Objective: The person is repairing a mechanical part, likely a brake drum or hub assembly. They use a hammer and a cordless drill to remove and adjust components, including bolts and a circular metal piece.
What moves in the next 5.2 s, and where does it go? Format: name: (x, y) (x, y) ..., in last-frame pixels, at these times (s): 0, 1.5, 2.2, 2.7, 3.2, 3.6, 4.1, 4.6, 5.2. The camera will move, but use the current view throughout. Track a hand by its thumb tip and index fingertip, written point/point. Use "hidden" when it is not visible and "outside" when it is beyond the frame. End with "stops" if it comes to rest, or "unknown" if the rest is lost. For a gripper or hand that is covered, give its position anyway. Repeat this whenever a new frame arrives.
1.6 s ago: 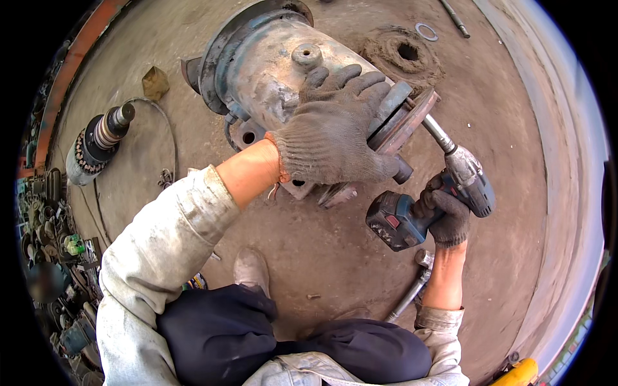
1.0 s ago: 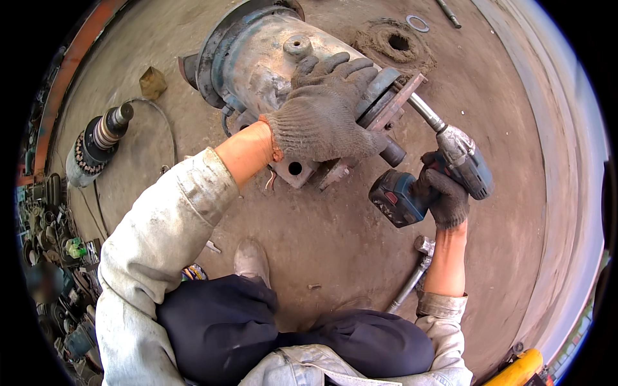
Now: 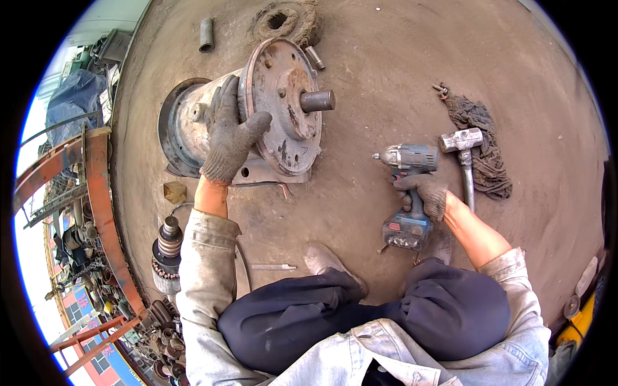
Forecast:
silver steel hammer: (465, 162) (418, 123) (374, 123) (353, 123) (333, 110) (402, 121) (418, 110) (461, 148) (461, 148)
left hand: (265, 118)/(234, 80) (259, 96)/(246, 70) (256, 95)/(256, 72) (256, 91)/(258, 69) (258, 90)/(258, 68) (255, 91)/(255, 68) (254, 88)/(253, 68) (260, 85)/(256, 67) (369, 211)/(372, 202)
right hand: (394, 183)/(395, 183) (412, 149)/(416, 150) (355, 136)/(359, 141) (338, 146)/(344, 146) (317, 135)/(323, 133) (362, 135)/(366, 138) (419, 139)/(423, 136) (437, 199)/(447, 188) (393, 101)/(395, 88)

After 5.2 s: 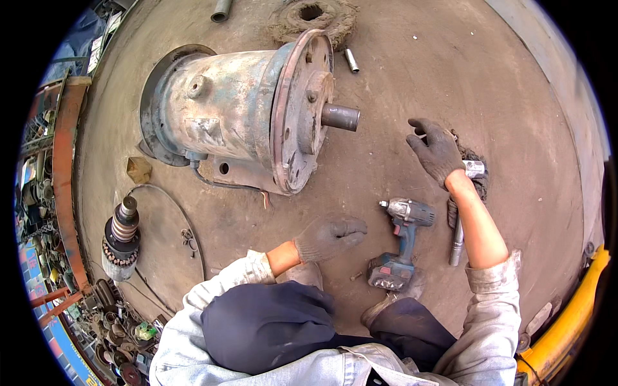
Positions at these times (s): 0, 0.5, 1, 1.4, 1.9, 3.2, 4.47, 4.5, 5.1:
blue cordless impact wrench: (405, 238) (405, 238) (405, 238) (410, 237) (403, 241) (374, 198) (384, 193) (387, 191) (419, 138)
long chrome socket: (351, 61) (365, 137) (374, 240) (354, 221) (341, 227) (334, 151) (349, 140) (355, 138) (374, 68)
left hand: (360, 242)/(363, 232) (340, 259)/(344, 244) (372, 250)/(374, 223) (359, 228)/(359, 214) (344, 231)/(349, 224) (249, 83)/(251, 72) (249, 87)/(250, 77) (249, 88)/(250, 77) (263, 93)/(261, 77)
right hand: (411, 137)/(415, 123) (375, 78)/(374, 66) (391, 233)/(394, 234) (402, 242)/(409, 234) (391, 255)/(388, 230) (361, 185)/(358, 182) (372, 181)/(371, 179) (378, 180)/(375, 178) (407, 130)/(396, 116)

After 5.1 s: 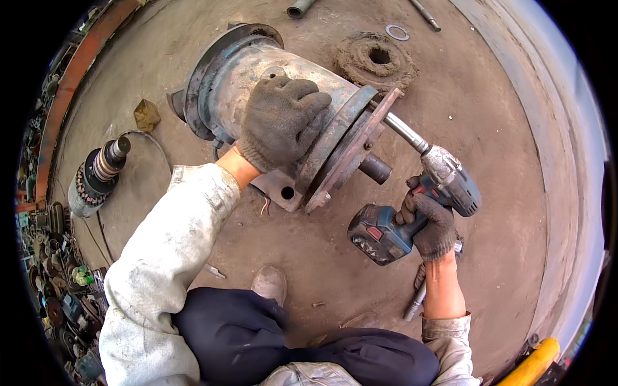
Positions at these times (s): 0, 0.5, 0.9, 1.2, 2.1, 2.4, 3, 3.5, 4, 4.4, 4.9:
blue cordless impact wrench: (423, 207) (422, 203) (420, 203) (420, 198) (422, 240) (377, 248) (355, 242) (354, 240) (355, 240) (414, 223) (398, 272)
long chrome socket: (405, 131) (405, 133) (406, 133) (407, 134) (424, 178) (369, 198) (347, 190) (347, 191) (345, 190) (345, 189) (366, 212)
left hand: (316, 113)/(322, 98) (319, 121)/(325, 102) (320, 119)/(324, 102) (321, 120)/(323, 103) (316, 108)/(319, 94) (308, 103)/(311, 90) (308, 102)/(312, 88) (308, 101)/(313, 88) (312, 104)/(313, 91) (311, 108)/(314, 93) (315, 269)/(328, 264)
right hand: (416, 198)/(409, 181) (421, 194)/(411, 177) (416, 196)/(414, 182) (414, 195)/(414, 181) (415, 232)/(413, 216) (369, 235)/(364, 229) (352, 224)/(349, 223) (348, 225)/(350, 226) (350, 230)/(349, 224) (409, 213)/(404, 199) (392, 262)/(390, 257)

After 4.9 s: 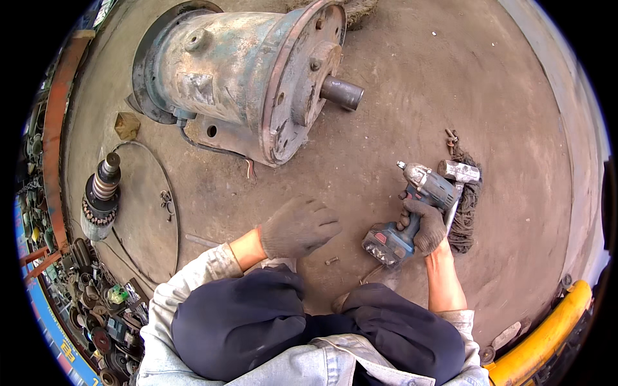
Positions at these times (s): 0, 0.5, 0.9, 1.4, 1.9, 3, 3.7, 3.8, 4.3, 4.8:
blue cordless impact wrench: (415, 212) (422, 239) (426, 235) (417, 248) (422, 219) (409, 121) (408, 117) (409, 117) (403, 130) (414, 191)
long chrome socket: (358, 146) (386, 169) (407, 188) (406, 170) (404, 142) (379, 41) (381, 46) (381, 47) (376, 56) (402, 124)
left hand: (319, 221)/(331, 213) (362, 97)/(359, 84) (399, 188)/(403, 176) (372, 214)/(378, 216) (327, 112)/(313, 87) (296, 6)/(286, 6) (300, 10)/(288, 11) (300, 12)/(288, 12) (296, 13)/(286, 12) (291, 12)/(282, 10)
right hand: (406, 202)/(404, 196) (412, 230)/(410, 221) (415, 232)/(413, 216) (407, 252)/(406, 225) (424, 213)/(420, 188) (416, 114)/(401, 96) (409, 117)/(408, 101) (408, 119)/(405, 101) (396, 125)/(395, 107) (420, 183)/(409, 166)

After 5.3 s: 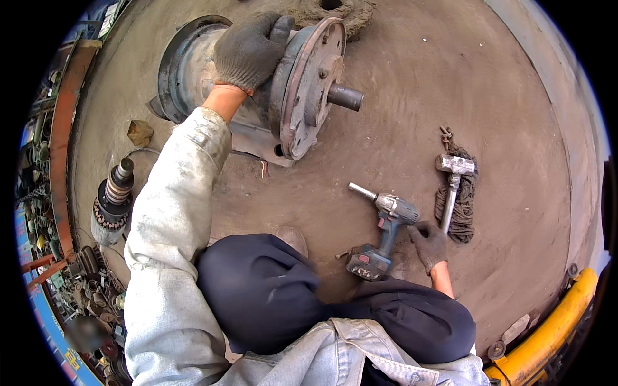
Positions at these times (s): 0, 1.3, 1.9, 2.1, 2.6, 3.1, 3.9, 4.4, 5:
silver steel hammer: (452, 190) (417, 144) (402, 125) (490, 151) (374, 122) (329, 182) (327, 176) (431, 212) (470, 196)
left hand: (290, 22)/(281, 18) (304, 42)/(299, 48) (303, 48)/(299, 52) (305, 51)/(301, 54) (303, 54)/(300, 56) (297, 52)/(294, 55) (291, 44)/(288, 49) (289, 45)/(287, 50) (291, 52)/(289, 55)
right hand: (413, 229)/(421, 224) (405, 153)/(401, 160) (389, 130)/(388, 138) (466, 141)/(458, 148) (353, 129)/(355, 140) (303, 189)/(301, 195) (292, 186)/(296, 193) (398, 198)/(395, 204) (448, 180)/(444, 187)

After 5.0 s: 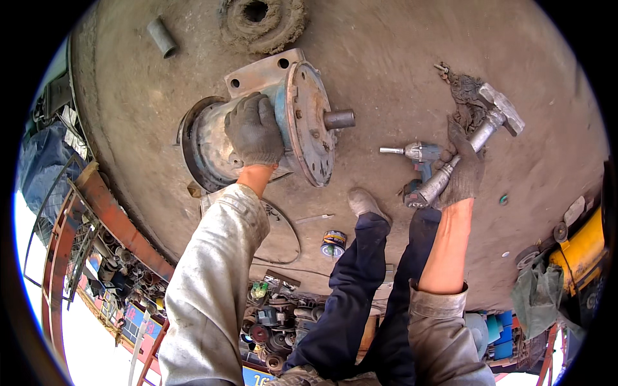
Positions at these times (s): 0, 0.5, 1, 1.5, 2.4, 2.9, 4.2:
silver steel hammer: (475, 141) (378, 135) (358, 161) (486, 151) (354, 181) (473, 144) (465, 101)
left hand: (264, 101)/(262, 97) (263, 102)/(260, 97) (263, 101)/(263, 97) (270, 100)/(268, 97) (272, 100)/(270, 98) (274, 101)/(272, 98) (279, 113)/(271, 102)
right hand: (450, 135)/(449, 140) (364, 159)/(367, 159) (346, 181)/(350, 182) (458, 138)/(457, 144) (351, 199)/(354, 198) (442, 141)/(442, 144) (441, 155)/(446, 154)

